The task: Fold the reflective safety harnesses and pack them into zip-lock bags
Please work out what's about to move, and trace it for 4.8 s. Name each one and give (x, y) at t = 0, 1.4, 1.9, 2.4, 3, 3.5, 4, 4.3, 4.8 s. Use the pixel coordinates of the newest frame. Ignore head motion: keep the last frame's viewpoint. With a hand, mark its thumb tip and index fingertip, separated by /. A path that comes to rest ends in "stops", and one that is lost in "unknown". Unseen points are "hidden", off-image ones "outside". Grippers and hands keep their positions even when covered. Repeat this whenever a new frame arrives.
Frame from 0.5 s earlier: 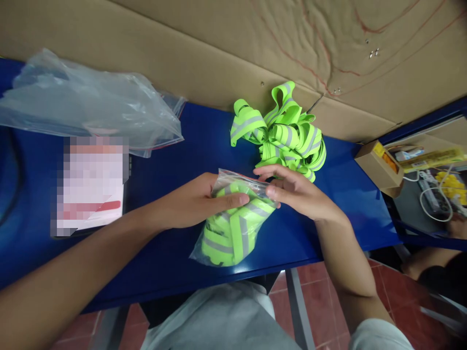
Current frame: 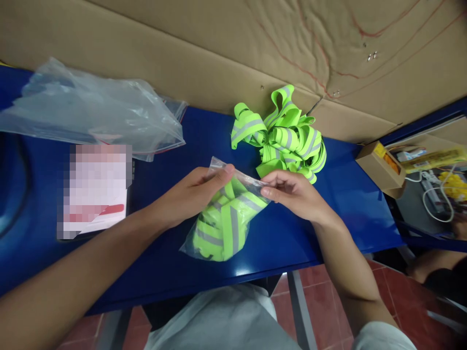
zip-lock bag with folded harness: (225, 216) (208, 221) (209, 208) (208, 204) (214, 203) (217, 207) (221, 214) (222, 219) (225, 227)
left hand: (239, 170)/(242, 189) (230, 170)/(234, 181) (218, 162)/(219, 184) unknown
right hand: (260, 192)/(259, 190) (270, 205)/(267, 193) (265, 181)/(266, 194) (253, 190)/(259, 192) (259, 180)/(262, 185) (259, 181)/(263, 188) (254, 188)/(259, 194) (253, 192)/(258, 197) (250, 197)/(255, 201)

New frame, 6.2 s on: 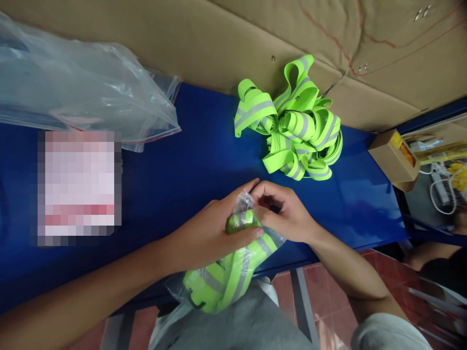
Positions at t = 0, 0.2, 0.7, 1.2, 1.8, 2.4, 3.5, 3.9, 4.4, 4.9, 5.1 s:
zip-lock bag with folded harness: (228, 260) (228, 261) (228, 263) (228, 263) (229, 262) (232, 186) (303, 189) (366, 165) (356, 165) stops
neon green reflective harness: (309, 134) (309, 134) (309, 134) (309, 134) (309, 134) (309, 134) (309, 134) (309, 134) (300, 141) (340, 140) (300, 158)
left hand: (264, 228)/(259, 181) (265, 232)/(264, 184) (262, 232)/(255, 182) (262, 230)/(255, 182) (265, 231)/(263, 183) (235, 204)/(234, 151) (245, 222)/(277, 237) (244, 193)/(268, 181) (251, 203)/(270, 196) (249, 202)/(261, 184) (260, 212)/(241, 159)
right hand: (252, 214)/(259, 212) (252, 214)/(256, 212) (250, 212)/(254, 212) (252, 210)/(253, 211) (248, 206)/(246, 206) (296, 174)/(286, 170) (336, 201)/(331, 163) (380, 161)/(373, 159) (316, 141)/(332, 116) (404, 115)/(402, 89) (380, 113)/(363, 100)

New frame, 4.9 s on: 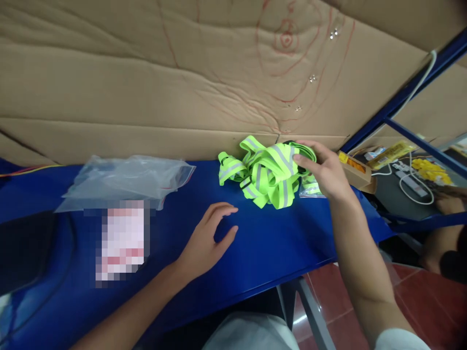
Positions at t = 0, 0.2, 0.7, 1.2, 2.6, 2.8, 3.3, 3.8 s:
neon green reflective harness: (276, 173) (248, 189) (215, 230) (216, 249) (216, 248) (217, 249) (219, 258) (226, 259)
neon green reflective harness: hidden (277, 204) (268, 191) (277, 182) stops
left hand: (232, 225)/(236, 210) (236, 227)/(211, 197) (199, 200)/(198, 193) (217, 204)/(228, 220) (212, 202)/(205, 200) (211, 203)/(206, 198) (222, 220)/(224, 212) (223, 227)/(219, 217)
right hand: (292, 157)/(293, 143) (266, 164)/(265, 158) (252, 209)/(249, 181) (226, 235)/(224, 197) (237, 221)/(231, 203) (230, 230)/(221, 205) (241, 222)/(223, 204) (242, 217)/(229, 208)

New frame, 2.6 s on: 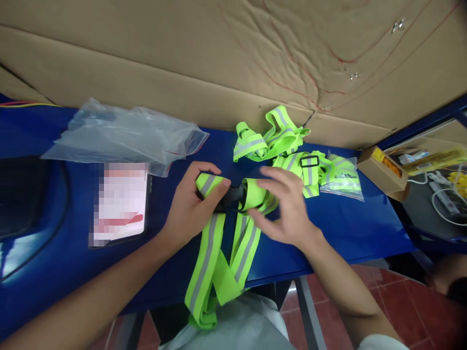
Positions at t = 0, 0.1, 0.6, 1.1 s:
neon green reflective harness: (225, 233) (226, 233) (226, 242) (232, 248)
left hand: (226, 180)/(218, 176) (226, 181)/(220, 174) (234, 202)/(238, 193) (233, 210)/(229, 198)
right hand: (254, 208)/(252, 185) (242, 214)/(236, 185) (254, 207)/(238, 184) (256, 202)/(243, 189)

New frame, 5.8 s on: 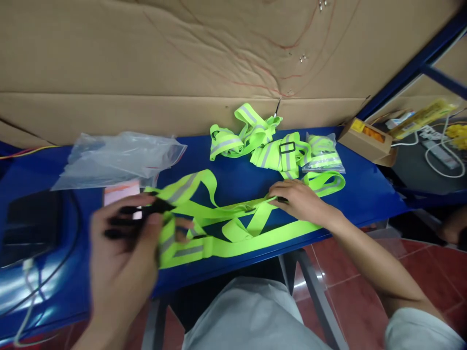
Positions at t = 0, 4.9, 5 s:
neon green reflective harness: (226, 224) hidden (242, 237)

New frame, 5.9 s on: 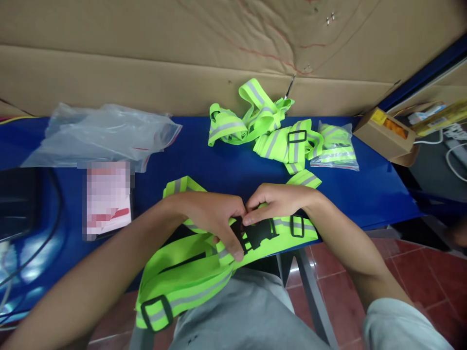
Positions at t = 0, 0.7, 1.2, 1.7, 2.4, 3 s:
neon green reflective harness: (223, 248) (240, 224) (218, 220) (212, 227) (219, 228) (221, 227)
left hand: (242, 267)/(226, 245) (243, 217)/(249, 171) (220, 168)/(221, 179) unknown
right hand: (242, 227)/(257, 227) (275, 132)/(248, 166) (251, 196)/(229, 176) (266, 163)/(259, 182) (249, 165)/(250, 182) (262, 163)/(265, 179)

